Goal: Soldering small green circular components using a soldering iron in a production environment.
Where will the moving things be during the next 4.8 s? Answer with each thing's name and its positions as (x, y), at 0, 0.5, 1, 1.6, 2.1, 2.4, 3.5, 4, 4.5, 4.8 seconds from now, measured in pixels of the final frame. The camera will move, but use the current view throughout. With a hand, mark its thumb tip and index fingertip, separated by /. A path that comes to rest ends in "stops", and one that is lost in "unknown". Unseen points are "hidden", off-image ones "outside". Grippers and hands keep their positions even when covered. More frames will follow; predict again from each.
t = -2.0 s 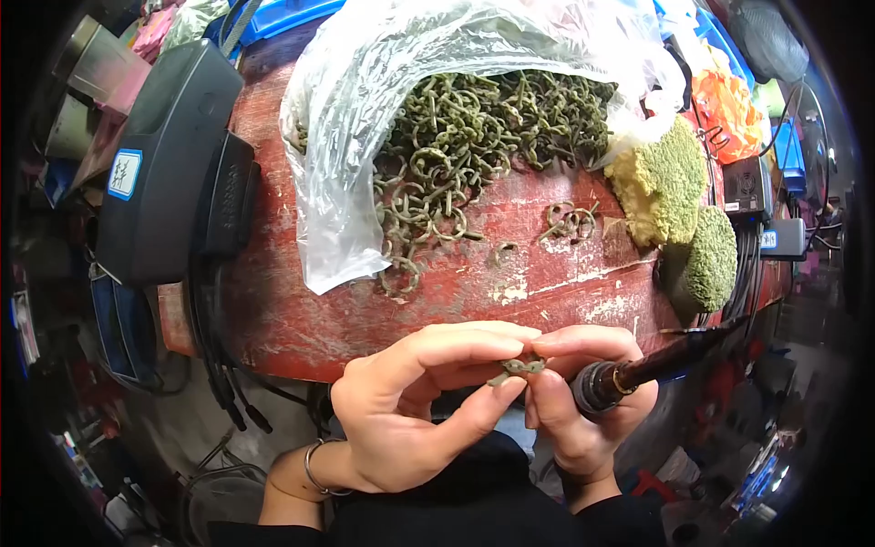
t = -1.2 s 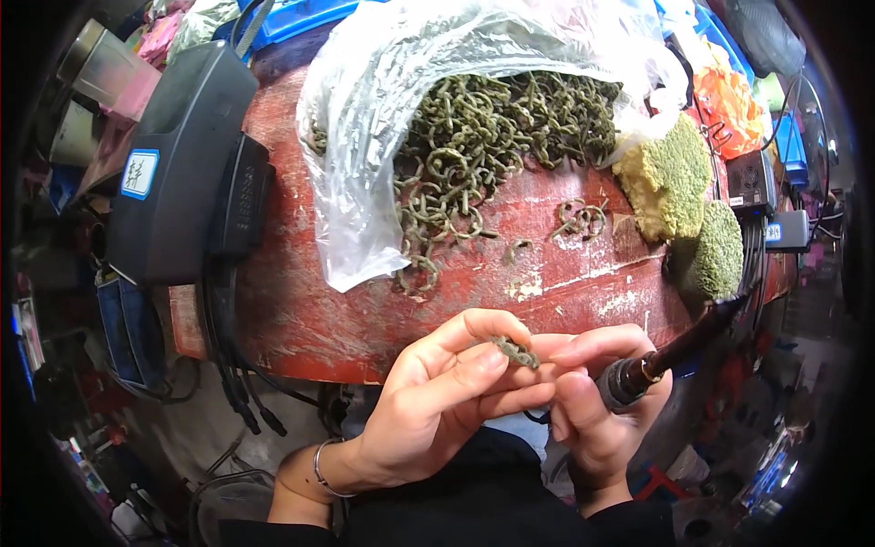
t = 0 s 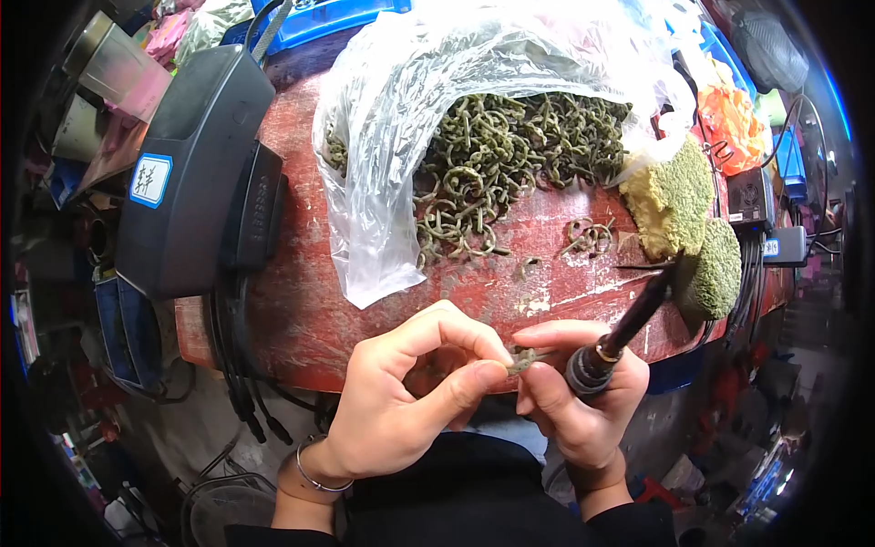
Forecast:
black soldering iron: (615, 343) (631, 346) (644, 352) (653, 366) (651, 373) (649, 378) (650, 367) (661, 335) (647, 320) (648, 321)
small green ring with stem: (524, 360) (531, 366) (542, 371) (539, 368) (543, 379) (540, 378) (538, 369) (471, 316) hidden hidden
left hand: (508, 379)/(493, 363) (519, 390)/(505, 353) (511, 378)/(508, 355) (522, 395)/(517, 336) (533, 400)/(528, 357) (528, 391)/(525, 359) (514, 360)/(534, 353) (450, 314)/(478, 286) (481, 287)/(490, 267) (487, 288)/(497, 265)
right hand: (523, 373)/(526, 332) (532, 382)/(537, 337) (547, 388)/(550, 340) (553, 383)/(555, 355) (547, 386)/(555, 357) (544, 388)/(557, 359) (551, 397)/(550, 361) (582, 353)/(570, 331) (571, 347)/(561, 327) (576, 346)/(566, 327)

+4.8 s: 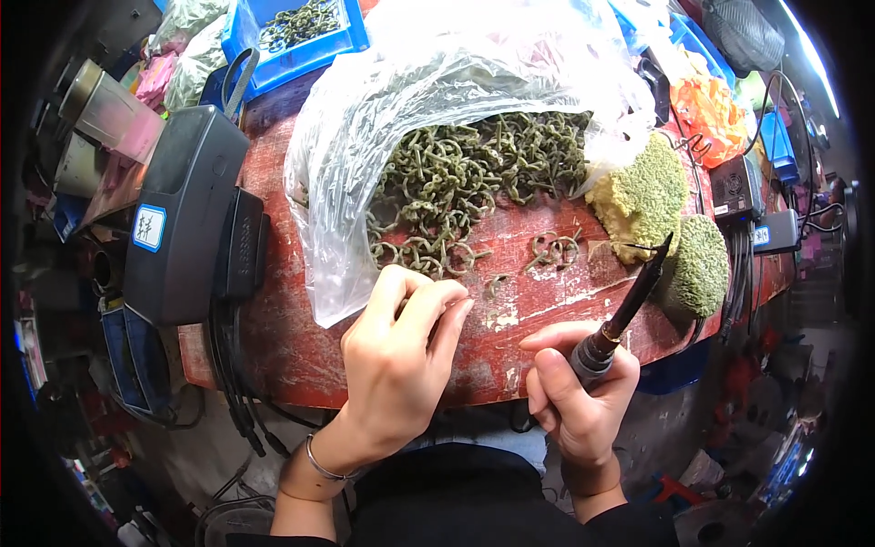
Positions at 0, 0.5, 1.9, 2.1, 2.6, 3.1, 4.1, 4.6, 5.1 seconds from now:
black soldering iron: (614, 328) (608, 260) (645, 361) (641, 379) (647, 367) (657, 366) (645, 386) (626, 371) (586, 382)
small green ring with stem: (545, 252) (545, 252) (551, 368) (550, 370) (561, 373) (557, 366) (548, 367) (524, 342) (503, 319)
left hand: (455, 307)/(461, 284) (516, 302)/(529, 261) (536, 393)/(518, 369) (538, 393)/(521, 370) (540, 394)/(518, 371) (536, 376)/(520, 349) (515, 375)/(522, 353) (494, 361)/(499, 340) (480, 348)/(483, 324)
right hand: (541, 357)/(531, 339) (566, 283)/(569, 245) (560, 369)/(557, 335) (544, 378)/(553, 344) (559, 381)/(560, 337) (560, 381)/(562, 347) (537, 395)/(556, 347) (558, 381)/(570, 338) (552, 412)/(578, 381)

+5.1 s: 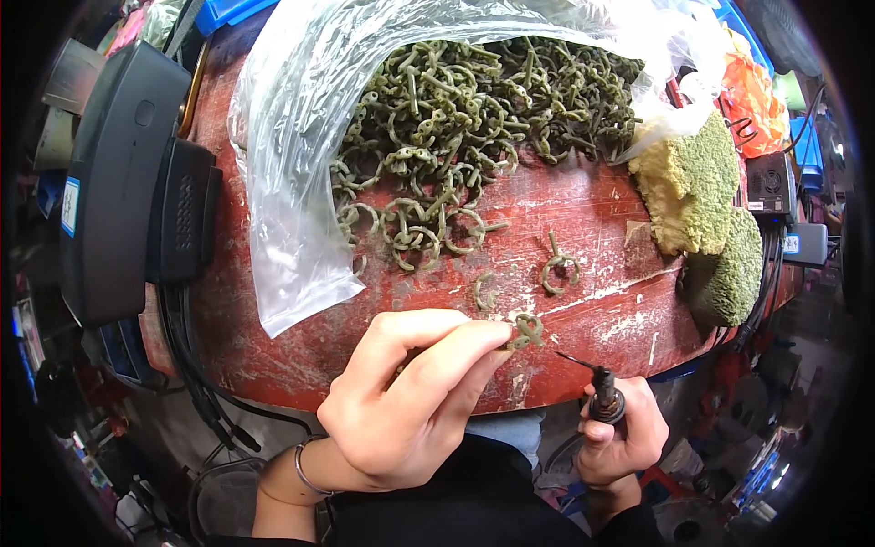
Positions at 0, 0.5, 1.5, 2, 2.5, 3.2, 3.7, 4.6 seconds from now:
black soldering iron: (604, 392) (591, 394) (606, 401) (644, 375) (744, 325) (653, 299) (681, 344) (705, 396)
small green ring with stem: (526, 331) (522, 328) (525, 334) (533, 350) (699, 324) (685, 282) stops
small green ring with stem: (559, 272) (559, 272) (559, 272) (559, 272) (559, 272) (570, 272) (580, 336) (606, 401)
left hand: (486, 351)/(494, 327) (479, 352)/(491, 327) (483, 355)/(494, 327) (487, 361)/(499, 337) (511, 359)/(509, 348) (538, 307)/(544, 271) (565, 362)/(562, 310) (586, 410)/(578, 381)
right hand: (563, 426)/(593, 388) (553, 422)/(592, 388) (562, 424)/(591, 392) (536, 418)/(579, 341) (701, 333)/(702, 331) (613, 324)/(625, 292) (606, 356)/(616, 309) (610, 400)/(615, 363)

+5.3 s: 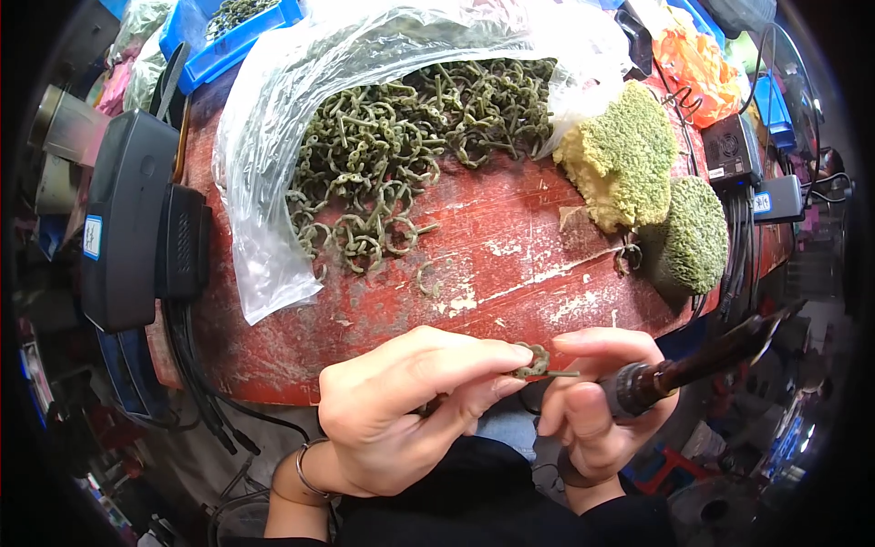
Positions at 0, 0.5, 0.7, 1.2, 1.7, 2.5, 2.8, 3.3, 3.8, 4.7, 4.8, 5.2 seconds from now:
black soldering iron: (667, 376) (656, 362) (661, 372) (635, 379) (631, 385) (633, 384) (630, 376) (622, 345) (599, 321) (603, 332) (603, 330) (603, 346)
small green ring with stem: (535, 364) (539, 387) (536, 387) (522, 369) (523, 374) (518, 371) (514, 370) hidden hidden hidden hidden hidden
small green ring with stem: hidden hidden hidden hidden hidden hidden hidden hidden (447, 312) (491, 348) (492, 346) (498, 360)
left hand: (508, 376)/(507, 354) (520, 387)/(513, 363) (519, 384)/(509, 364) (503, 383)/(503, 328) (493, 375)/(502, 351) (489, 357)/(507, 351) (485, 342)/(512, 356) (403, 317)/(396, 301) (440, 331)/(428, 322) (477, 364)/(462, 334) (479, 365)/(461, 335) (483, 373)/(468, 340)
right hand: (551, 403)/(567, 339) (549, 392)/(565, 346) (548, 399)/(565, 359) (523, 401)/(549, 351) (519, 410)/(542, 360) (508, 426)/(529, 360) (509, 418)/(527, 359) (533, 368)/(533, 347) (507, 358)/(511, 320) (506, 356)/(512, 322) (504, 358)/(509, 325) (506, 372)/(509, 338)

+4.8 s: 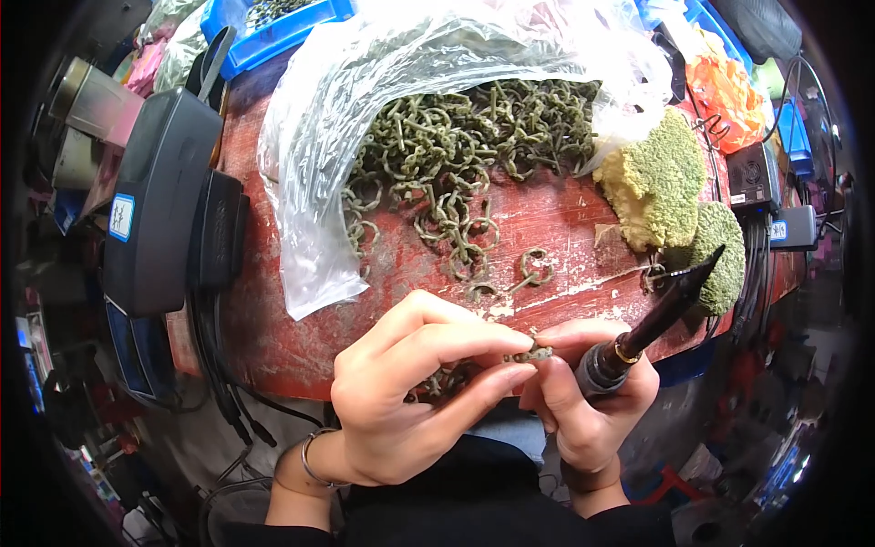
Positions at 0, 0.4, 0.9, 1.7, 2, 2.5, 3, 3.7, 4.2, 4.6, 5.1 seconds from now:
black soldering iron: (633, 343) (633, 358) (650, 365) (650, 376) (635, 381) (639, 385) (629, 376) (549, 270) (625, 316) stops
small green ring with stem: (532, 353) (537, 366) (544, 368) (545, 367) (540, 366) (532, 364) (521, 353) hidden hidden hidden hidden
small green ring with stem: (535, 268) (535, 268) (535, 268) (535, 268) (535, 268) (535, 268) (535, 268) (534, 286) (545, 370) (549, 372) (559, 368)
left hand: (518, 370)/(507, 341) (521, 378)/(514, 346) (513, 378)/(504, 354) (524, 374)/(508, 334) (511, 375)/(508, 356) (524, 368)/(511, 349) (502, 364)/(511, 358) (443, 341)/(463, 334) (521, 383)/(526, 348) (541, 408)/(530, 369) (553, 403)/(536, 364)
right hand: (541, 364)/(548, 334) (542, 378)/(546, 346) (559, 373)/(571, 334) (550, 387)/(568, 349) (545, 380)/(561, 349) (534, 403)/(557, 353) (513, 404)/(538, 350) (538, 305)/(555, 279) (557, 391)/(540, 360) (553, 374)/(536, 345) (556, 367)/(544, 339)

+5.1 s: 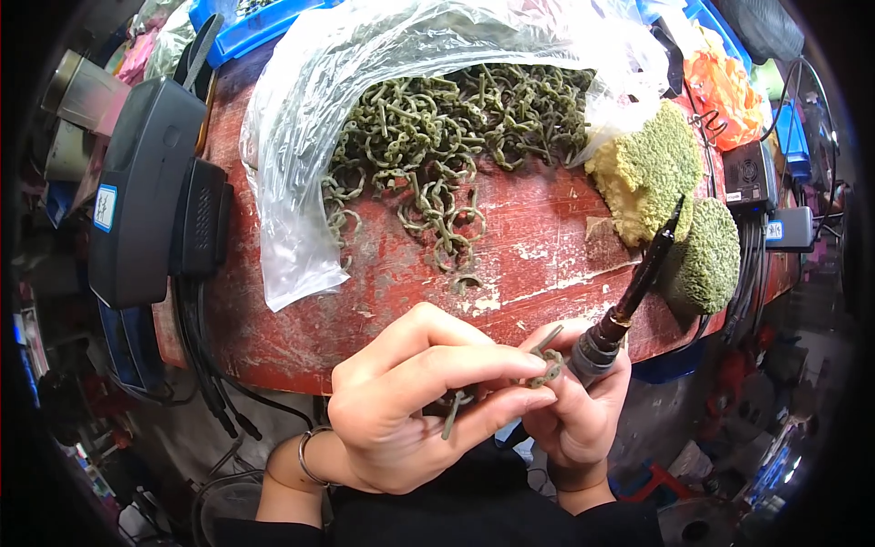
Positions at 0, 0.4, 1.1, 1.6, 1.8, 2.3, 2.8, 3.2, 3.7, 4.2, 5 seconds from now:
black soldering iron: (619, 316) (643, 349) (648, 377) (642, 395) (641, 386) (653, 390) (644, 383) (516, 268) (478, 238) (611, 316) (639, 314)
small green ring with stem: (545, 365) (546, 363) (544, 361) (543, 366) (542, 370) (537, 371) (523, 364) (365, 345) hidden hidden hidden
small green ring with stem: hidden hidden hidden hidden hidden hidden hidden hidden (456, 272) (496, 340) (532, 381)
left hand: (540, 401)/(522, 360) (520, 388)/(515, 352) (508, 380)/(505, 352) (508, 376)/(521, 346) (512, 377)/(518, 351) (523, 375)/(515, 355) (512, 383)/(511, 355) (379, 349)/(399, 318) (389, 333)/(391, 325) (481, 374)/(472, 352) (516, 408)/(507, 374)
right hand: (543, 364)/(531, 333) (544, 370)/(552, 339) (539, 377)/(561, 349) (532, 394)/(566, 350) (535, 386)/(565, 349) (543, 394)/(565, 360) (538, 391)/(552, 357) (484, 298)/(490, 238) (469, 284)/(486, 251) (499, 348)/(509, 304) (537, 379)/(530, 349)

